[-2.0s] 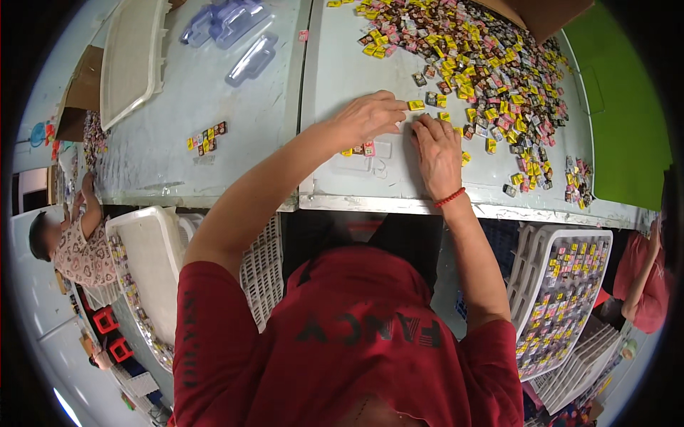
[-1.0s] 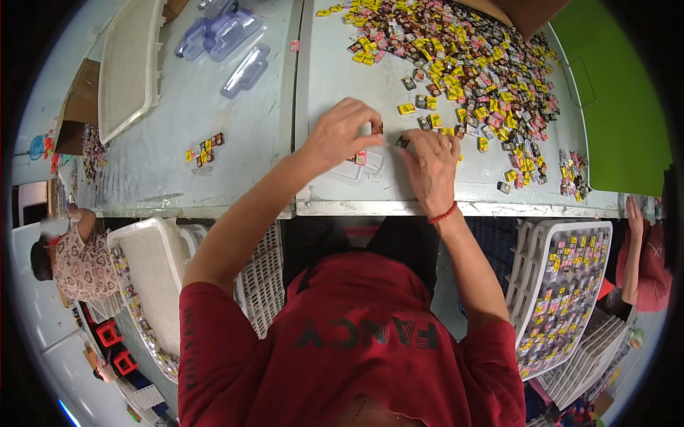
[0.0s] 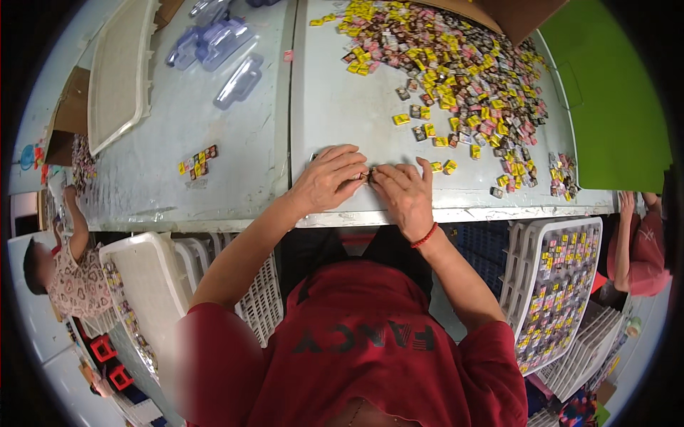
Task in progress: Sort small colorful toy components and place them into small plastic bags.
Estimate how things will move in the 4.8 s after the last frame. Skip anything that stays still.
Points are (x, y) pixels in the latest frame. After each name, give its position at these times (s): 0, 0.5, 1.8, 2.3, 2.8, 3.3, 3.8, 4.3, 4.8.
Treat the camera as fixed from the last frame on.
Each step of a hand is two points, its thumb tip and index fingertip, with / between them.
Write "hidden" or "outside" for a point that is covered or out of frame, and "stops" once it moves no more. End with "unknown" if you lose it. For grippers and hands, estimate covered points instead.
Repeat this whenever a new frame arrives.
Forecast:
dark toy tile: (373, 173) hidden hidden (378, 159) (378, 159) (378, 159) (378, 159) (381, 158) (386, 161)
brown toy tile: (363, 174) hidden hidden (368, 158) (368, 158) (368, 158) (368, 158) (372, 157) (376, 158)
pair of yellow toy tiles: (442, 167) (442, 167) (439, 165) (451, 174) (339, 181) (345, 171) stops
brown toy tile: hidden hidden (461, 162) (418, 169) (368, 179) (359, 169) (360, 171) (362, 170) (365, 172)
left hand: (358, 182)/(362, 170) (355, 166)/(358, 157) (425, 177)/(431, 161) (443, 182)/(447, 171) (339, 188)/(339, 172) (346, 182)/(343, 172) (345, 189)/(344, 175) (310, 146)/(311, 142) (320, 147)/(320, 142)
right hand: (378, 184)/(377, 174) (370, 189)/(373, 164) (458, 168)/(463, 155) (455, 180)/(457, 169) (372, 185)/(372, 174) (360, 182)/(360, 174) (368, 191)/(361, 175) (392, 160)/(398, 146) (396, 162)/(398, 148)

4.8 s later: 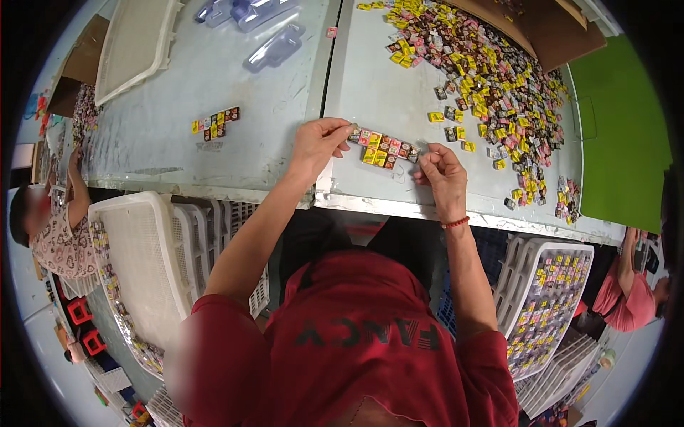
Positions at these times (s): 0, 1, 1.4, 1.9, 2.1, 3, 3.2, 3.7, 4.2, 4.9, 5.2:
clear plastic blister tray: (382, 147) (218, 124) (209, 126) stops
pink toy tile: hidden hidden hidden hidden hidden hidden hidden (391, 85) (391, 85) (379, 78) (355, 81)
dark toy tile: (413, 155) (243, 113) hidden hidden hidden hidden hidden hidden hidden hidden hidden
brown toy tile: (404, 151) (236, 115) hidden hidden hidden hidden hidden hidden hidden hidden hidden
pair of yellow toy tiles: (374, 157) (219, 134) hidden hidden hidden hidden hidden hidden hidden hidden hidden
brown toy tile: (390, 162) (232, 131) hidden hidden hidden hidden hidden hidden hidden hidden hidden
left hand: (350, 129)/(349, 124) (193, 124)/(194, 124) (261, 76)/(254, 71) (289, 54)/(289, 54) (281, 55)/(282, 53) (277, 46)/(273, 50) (314, 70)/(313, 66) (376, 138)/(380, 124) (364, 102)/(370, 88) (380, 86)/(381, 73) (355, 87)/(358, 75)
right hand: (421, 158)/(424, 145) (248, 107)/(250, 104) (290, 119)/(293, 110) (329, 130)/(327, 121) (327, 119)/(323, 109) (391, 48)/(395, 38) (399, 73)/(395, 58) (451, 101)/(442, 90) (406, 101)/(403, 88) (413, 104)/(414, 89) (411, 104)/(417, 89)

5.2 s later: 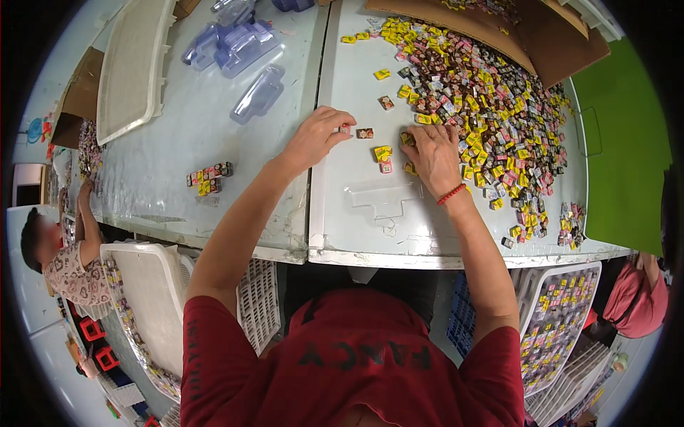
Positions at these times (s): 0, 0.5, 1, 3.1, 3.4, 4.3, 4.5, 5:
pink toy tile: (345, 129) (357, 135) (371, 134) hidden hidden hidden hidden hidden
brown toy tile: (364, 133) (371, 134) (383, 131) hidden hidden hidden hidden hidden
white toy tile: hidden hidden hidden hidden (437, 92) (392, 191) (380, 205) (373, 206)
left hand: (347, 133)/(350, 119) (363, 144)/(368, 125) (376, 144)/(382, 124) (372, 149)/(377, 139) (373, 150)/(376, 141) (370, 208)/(371, 198) (370, 203)/(370, 192) (361, 201)/(365, 189)
right hand: (407, 146)/(411, 128) (389, 112)/(394, 96) (427, 147)/(430, 138) (445, 107)/(444, 102) (436, 89)/(438, 83) (399, 187)/(400, 178) (384, 201)/(385, 194) (375, 209)/(375, 201)

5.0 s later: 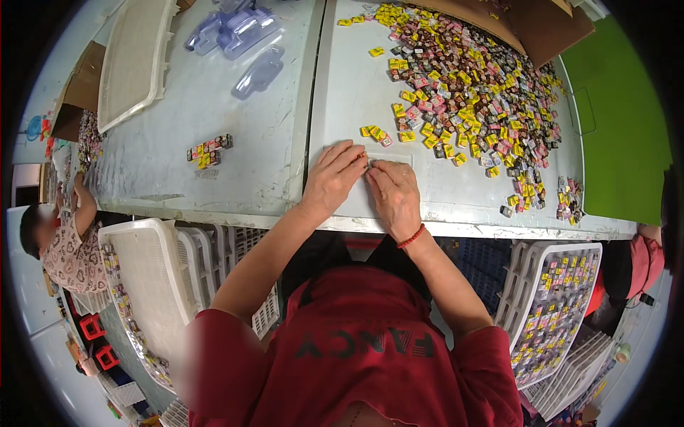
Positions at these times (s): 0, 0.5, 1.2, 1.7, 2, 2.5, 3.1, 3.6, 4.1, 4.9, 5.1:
pink toy tile: (386, 140) (393, 147) (402, 156) (394, 163) (383, 164) stops
yellow toy tile: hidden hidden (368, 130) (368, 130) (368, 130) (365, 128) (358, 127) (390, 162) stops
yellow toy tile: hidden hidden hidden hidden (409, 138) (406, 142) (409, 145) (418, 150) (403, 175) (395, 167) (397, 164)
left hand: (359, 171)/(362, 158) (372, 139)/(381, 127) (384, 172)/(387, 152) (376, 170)/(379, 150) (366, 161)/(368, 144) (363, 136)/(368, 125) (358, 137)/(360, 121) (387, 168)/(387, 152) (387, 176)/(387, 169) (377, 165)/(386, 157) (373, 160)/(384, 148)
right hand: (372, 177)/(372, 168) (390, 137)/(394, 130) (401, 160)/(406, 153) (395, 166)/(397, 159) (412, 157)/(414, 148) (415, 140)/(418, 134) (417, 149)/(413, 130) (417, 158)/(421, 144) (405, 182)/(411, 170) (396, 178)/(397, 168) (397, 175)/(399, 166)

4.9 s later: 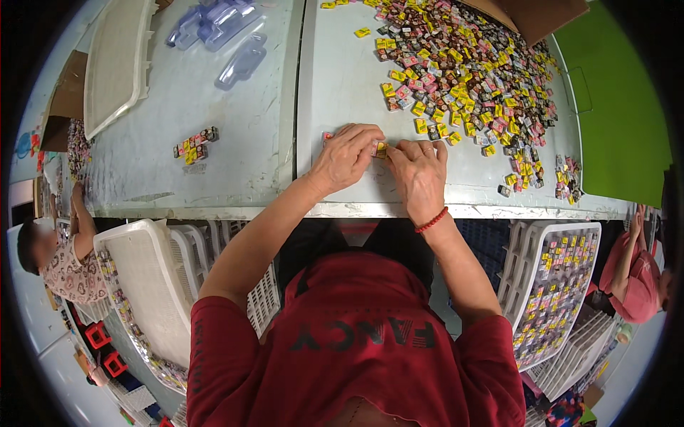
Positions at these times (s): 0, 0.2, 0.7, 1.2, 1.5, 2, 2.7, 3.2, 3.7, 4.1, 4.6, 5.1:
dark and white toy tiles: hidden hidden hidden hidden (426, 136) (428, 162) (445, 159) (455, 169) (358, 153) (361, 157) (358, 154) (355, 151)
pink toy tile: hidden hidden hidden hidden hidden hidden (501, 122) (480, 144) (455, 167) (370, 156) stops
left hand: (370, 147)/(379, 138) (365, 142)/(377, 129) (386, 158)/(385, 127) (426, 143)/(433, 127) (421, 143)/(424, 131) (422, 167)/(429, 155) (435, 166)/(444, 152) (447, 174)/(457, 161) (361, 164)/(362, 149) (357, 165)/(360, 153) (359, 174)/(359, 157) (345, 170)/(334, 133)
right hand: (390, 160)/(391, 148) (391, 156)/(393, 147) (379, 176)/(393, 148) (457, 161)/(465, 147) (471, 158)/(479, 149) (463, 157)/(469, 152) (500, 127)/(504, 120) (464, 177)/(471, 163) (458, 175)/(460, 161) (377, 163)/(375, 153) (377, 170)/(375, 158) (392, 167)/(395, 143)

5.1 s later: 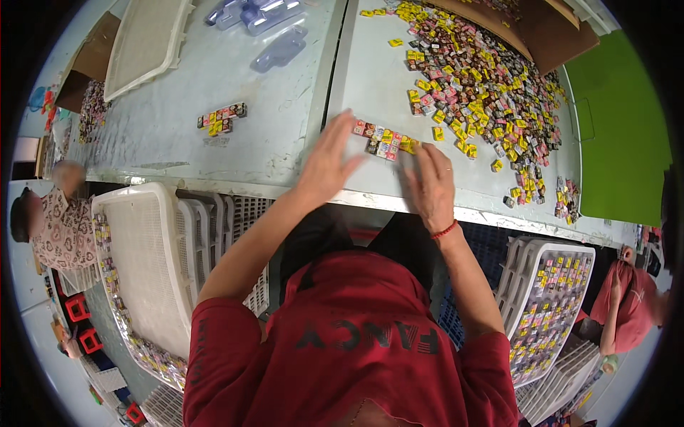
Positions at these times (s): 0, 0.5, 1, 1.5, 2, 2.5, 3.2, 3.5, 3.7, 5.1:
clear plastic blister tray: (385, 141) (391, 144) (395, 144) (378, 131) (226, 116) (217, 113) stops
clear plastic blister tray: hidden hidden hidden hidden (278, 52) (278, 52) (281, 45) (282, 46) (284, 44) (384, 150)
pink toy tile: (359, 127) (365, 129) (369, 127) (351, 119) (204, 120) stops
brown toy tile: (369, 130) (375, 132) (380, 131) (363, 123) (217, 117) hidden hidden hidden hidden hidden
white toy tile: (378, 133) (383, 136) (388, 135) (372, 125) (224, 114) hidden hidden hidden hidden hidden
yellow toy tile: (387, 137) (392, 139) (397, 138) (381, 128) (231, 111) hidden hidden hidden hidden hidden
pink toy tile: (397, 140) (401, 144) (406, 142) (391, 132) (238, 110) hidden hidden hidden hidden hidden
yellow toy tile: (405, 143) (410, 147) (416, 147) (403, 136) (251, 107) (241, 112) hidden hidden hidden hidden
yellow toy tile: (413, 146) (419, 151) (424, 151) (411, 139) (259, 105) (249, 111) hidden hidden hidden hidden
dark and white toy tiles: (377, 148) (382, 152) (387, 151) (375, 142) (231, 127) hidden hidden hidden hidden hidden
pink toy tile: (391, 154) (397, 159) (401, 157) (389, 146) (243, 122) hidden hidden hidden hidden hidden
left hand: (365, 165)/(360, 129) (359, 121)/(355, 118) (365, 125)/(362, 116) (347, 116)/(344, 108) (202, 122)/(199, 118) (201, 114)/(196, 110) (283, 61)/(281, 60) (278, 55)/(279, 56) (281, 50)/(274, 54) (376, 110)/(390, 101)
right hand: (409, 168)/(415, 146) (425, 153)/(430, 140) (429, 154)/(432, 141) (417, 138)/(418, 127) (261, 101)/(264, 92) (275, 108)/(280, 98) (333, 159)/(331, 151) (334, 160)/(331, 152) (337, 159)/(334, 149) (418, 134)/(418, 117)

